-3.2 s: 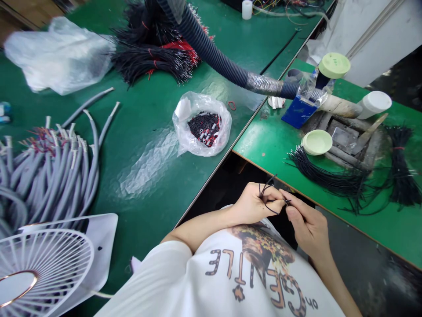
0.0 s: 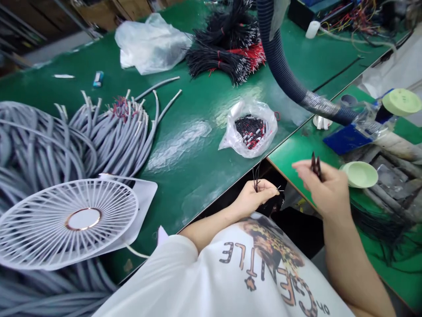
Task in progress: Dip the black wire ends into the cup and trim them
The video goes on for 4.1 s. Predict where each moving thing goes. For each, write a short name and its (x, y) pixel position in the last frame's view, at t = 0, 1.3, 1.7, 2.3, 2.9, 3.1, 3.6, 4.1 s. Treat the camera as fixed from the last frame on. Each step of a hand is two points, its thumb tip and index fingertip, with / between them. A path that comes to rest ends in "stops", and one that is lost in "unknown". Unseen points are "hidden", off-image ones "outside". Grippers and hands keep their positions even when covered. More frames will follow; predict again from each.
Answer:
bunch of thin black wires: (256, 180) (312, 228) (303, 212) (308, 212) (313, 215) (319, 221) (315, 200) (335, 222)
small dark thread snips: (316, 167) outside outside (355, 230) (364, 218) (374, 228) hidden (371, 271)
left hand: (280, 190)/(277, 195) (333, 255)/(316, 254) (324, 238)/(314, 241) (333, 232)/(325, 241) (328, 229)/(325, 244) (325, 229)/(322, 243) (300, 194)/(298, 204) unknown
right hand: (295, 167)/(292, 167) outside unknown

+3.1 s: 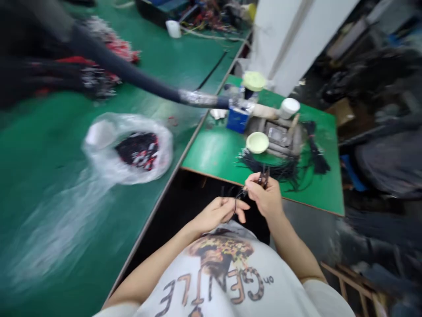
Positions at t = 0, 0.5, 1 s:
bunch of thin black wires: (234, 197) (216, 185) (228, 195)
small dark thread snips: (264, 178) (392, 249) (259, 214)
left hand: (238, 200)/(249, 210) (222, 181)/(229, 190) unknown
right hand: (248, 183)/(248, 185) (338, 236)/(334, 237) (247, 214)/(241, 215)

